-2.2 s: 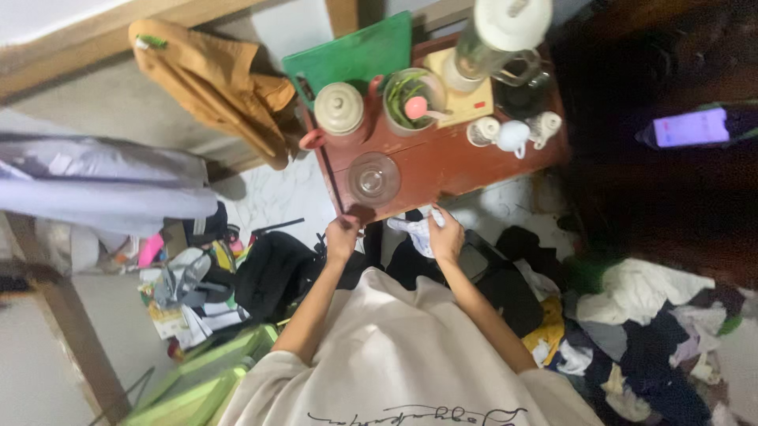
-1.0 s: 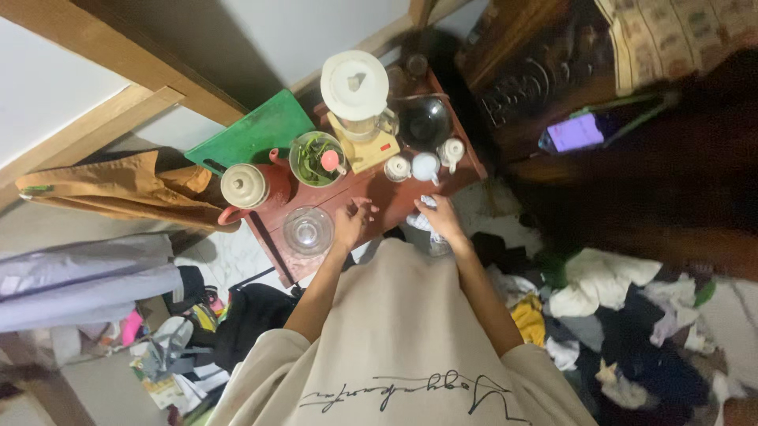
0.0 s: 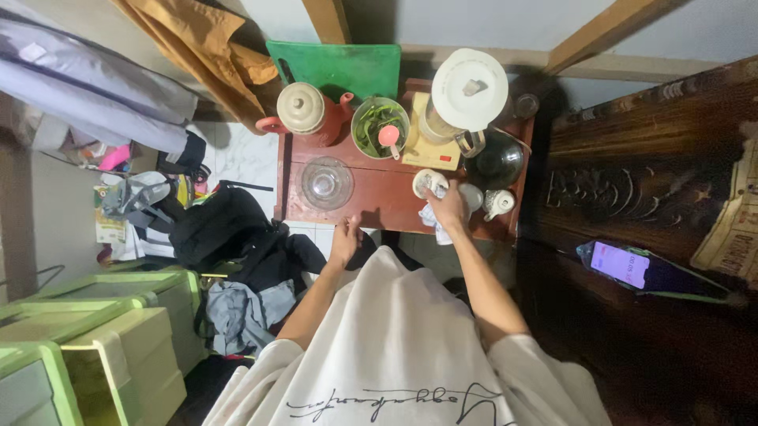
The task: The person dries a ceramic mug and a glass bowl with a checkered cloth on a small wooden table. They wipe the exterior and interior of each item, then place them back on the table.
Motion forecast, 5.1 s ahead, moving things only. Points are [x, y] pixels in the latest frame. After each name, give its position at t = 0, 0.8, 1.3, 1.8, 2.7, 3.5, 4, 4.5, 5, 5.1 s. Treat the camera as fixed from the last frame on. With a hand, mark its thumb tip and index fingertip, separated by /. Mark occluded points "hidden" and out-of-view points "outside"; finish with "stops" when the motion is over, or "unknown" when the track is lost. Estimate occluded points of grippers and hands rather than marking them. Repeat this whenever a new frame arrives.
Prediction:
white patterned ceramic mug: [428, 183] [417, 238] [395, 237] [415, 230] [383, 217] [395, 213] [396, 210] [408, 220] stops
blue and white checkered cloth: [435, 218] [434, 278] [423, 284] [421, 287] [447, 262] [427, 239] [416, 232] [427, 244] [422, 230] [424, 232]
left hand: [356, 217]/[358, 226] [402, 235]/[399, 231] [384, 232]/[375, 233] [372, 235]/[370, 239] [361, 235]/[365, 218] [390, 246]/[386, 212] [395, 251]/[380, 215] [403, 264]/[393, 225] [402, 260]/[389, 203] [387, 239]/[393, 202]
right hand: [426, 191]/[446, 185] [444, 231]/[424, 231] [407, 253]/[421, 233] [425, 244]/[425, 235] [471, 245]/[465, 232] [457, 253]/[443, 218] [430, 251]/[426, 228] [434, 237]/[435, 223] [427, 244]/[435, 221] [431, 239]/[435, 218]

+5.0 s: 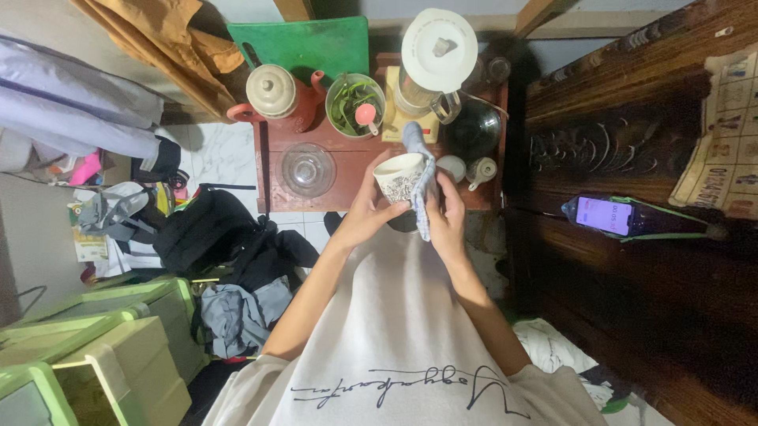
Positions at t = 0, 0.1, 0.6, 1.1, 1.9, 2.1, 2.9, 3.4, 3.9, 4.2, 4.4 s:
white patterned ceramic mug: [400, 180] [402, 184] [399, 191] [400, 194] [390, 180] [406, 175] [444, 197] [438, 196] [396, 198] [343, 211] [307, 225]
blue and white checkered cloth: [423, 180] [424, 184] [426, 184] [414, 173] [406, 162] [411, 149] [402, 199] [415, 218] [388, 206] [338, 206] [306, 212]
left hand: [407, 207]/[388, 153] [390, 187]/[392, 153] [385, 183]/[391, 162] [385, 185]/[394, 171] [397, 200]/[380, 168] [394, 196]/[387, 169] [388, 191]/[393, 183] [411, 214]/[408, 183] [393, 216]/[385, 187] [337, 220]/[335, 194] [300, 236]/[294, 208]
right hand: [429, 193]/[434, 170] [432, 189]/[433, 169] [434, 185]/[433, 174] [433, 188]/[432, 170] [407, 194]/[424, 158] [411, 195]/[430, 164] [471, 203]/[446, 179] [463, 198]/[444, 182] [422, 193]/[415, 187] [361, 182]/[353, 182] [319, 178]/[312, 191]

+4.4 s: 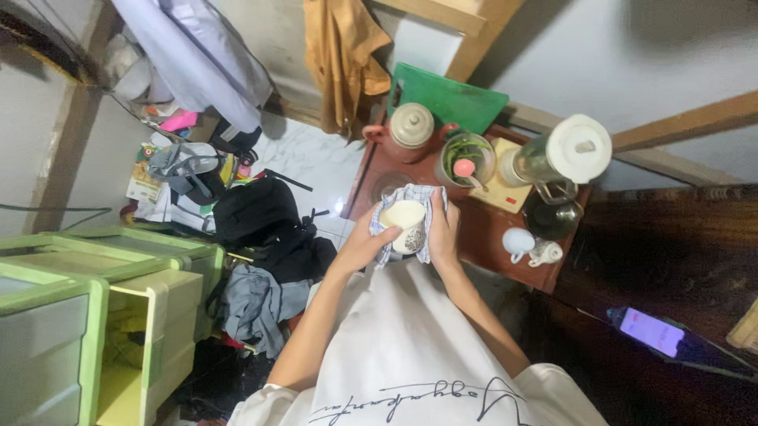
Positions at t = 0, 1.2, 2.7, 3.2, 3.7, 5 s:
white patterned ceramic mug: [405, 224] [304, 195] [323, 181] [308, 154] [311, 155] [306, 162]
blue and white checkered cloth: [410, 212] [331, 196] [314, 193] [305, 164] [312, 165] [340, 157]
left hand: [399, 230]/[398, 204] [280, 174]/[310, 180] [312, 174]/[331, 165] [307, 168]/[307, 130] [309, 168]/[302, 131] [298, 159]/[303, 145]
right hand: [439, 189]/[420, 197] [338, 186]/[340, 174] [331, 194]/[331, 185] [320, 170]/[318, 155] [331, 162]/[339, 137] [360, 151]/[354, 148]

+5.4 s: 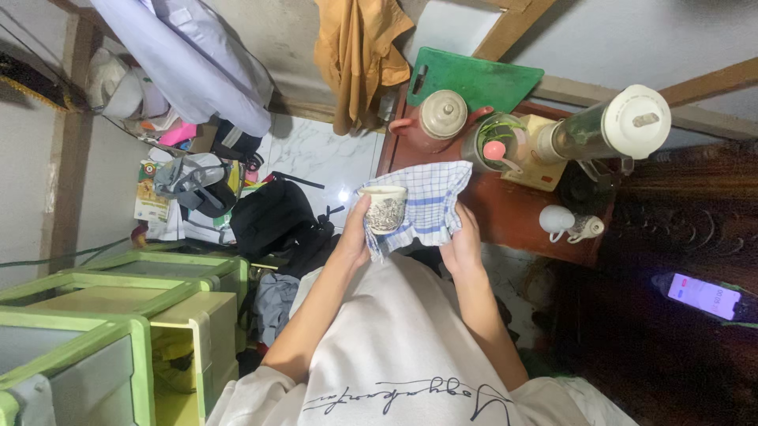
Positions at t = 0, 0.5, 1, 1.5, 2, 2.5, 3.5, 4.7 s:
white patterned ceramic mug: [385, 208] [395, 210] [396, 200] [421, 200] [410, 206] [409, 213] [440, 197] [424, 207]
blue and white checkered cloth: [422, 205] [423, 201] [410, 203] [422, 203] [408, 217] [395, 223] stops
left hand: [368, 195]/[386, 189] [379, 199]/[384, 187] [378, 198]/[384, 173] [407, 216]/[399, 183] [396, 208]/[392, 183] [379, 199]/[403, 198] [400, 209]/[411, 211] [397, 201]/[402, 182]
right hand: [454, 199]/[437, 191] [436, 204]/[426, 190] [405, 211]/[421, 181] [438, 203]/[440, 182] [436, 212]/[428, 190] [418, 221]/[424, 204] [463, 202]/[452, 197] [430, 234]/[427, 226]

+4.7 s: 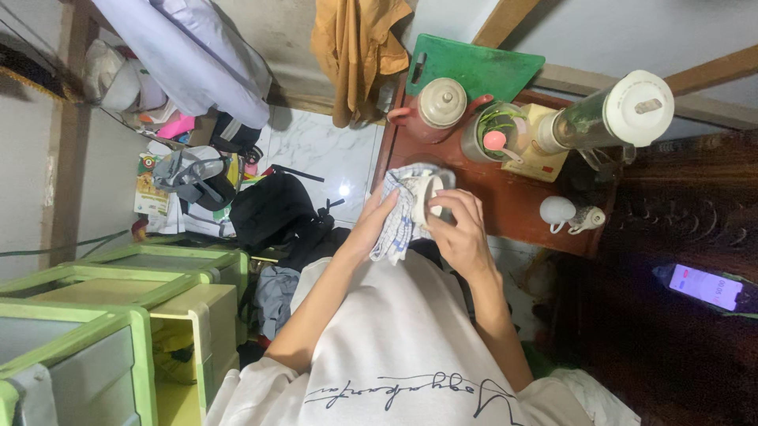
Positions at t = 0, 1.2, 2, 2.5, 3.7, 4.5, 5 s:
white patterned ceramic mug: [424, 199] [425, 192] [424, 206] [421, 205] [463, 205] [571, 277] [626, 281]
blue and white checkered cloth: [398, 217] [394, 219] [406, 198] [401, 202] [441, 189] [534, 279] [568, 278]
left hand: [396, 193]/[402, 174] [404, 202]/[404, 184] [411, 210]/[415, 184] [402, 191]/[411, 171] [430, 204]/[440, 178] [549, 267]/[558, 243] [591, 256]/[593, 252]
right hand: [430, 227]/[427, 219] [425, 220]/[445, 183] [420, 228]/[439, 192] [418, 228]/[433, 192] [455, 224]/[481, 200] [550, 297]/[596, 293] [602, 301]/[657, 293]

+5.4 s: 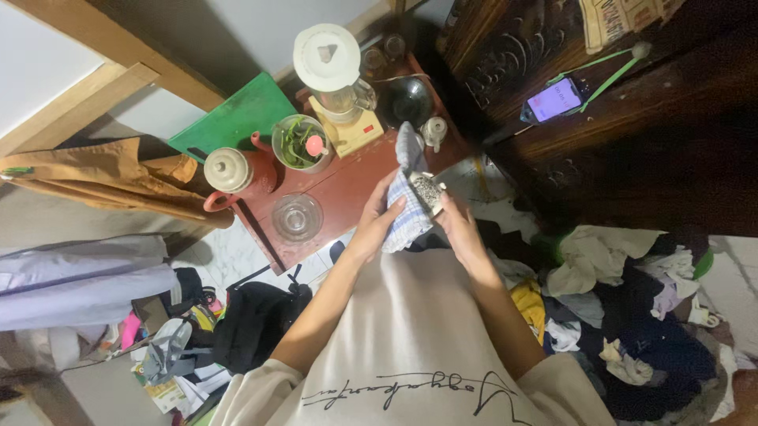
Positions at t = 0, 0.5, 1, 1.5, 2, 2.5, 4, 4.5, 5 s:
white patterned ceramic mug: [426, 192] [400, 181] [328, 215] [276, 248] [266, 267] [283, 257] [279, 244] [273, 241] [270, 260]
blue and white checkered cloth: [405, 201] [385, 210] [306, 236] [241, 280] [245, 285] [245, 269] [261, 265] [270, 271] [254, 277]
left hand: [405, 201]/[402, 172] [371, 184]/[382, 175] [318, 246]/[289, 216] [276, 298]/[221, 282] [267, 299]/[241, 288] [274, 291]/[245, 281] [272, 275]/[258, 275] [271, 282]/[239, 271] [258, 265]/[248, 279]
right hand: [444, 195]/[430, 189] [404, 207]/[415, 168] [340, 214]/[344, 218] [278, 233]/[286, 249] [255, 253]/[252, 250] [273, 258]/[265, 251] [273, 243]/[270, 238] [268, 240]/[261, 234] [275, 262]/[252, 242]

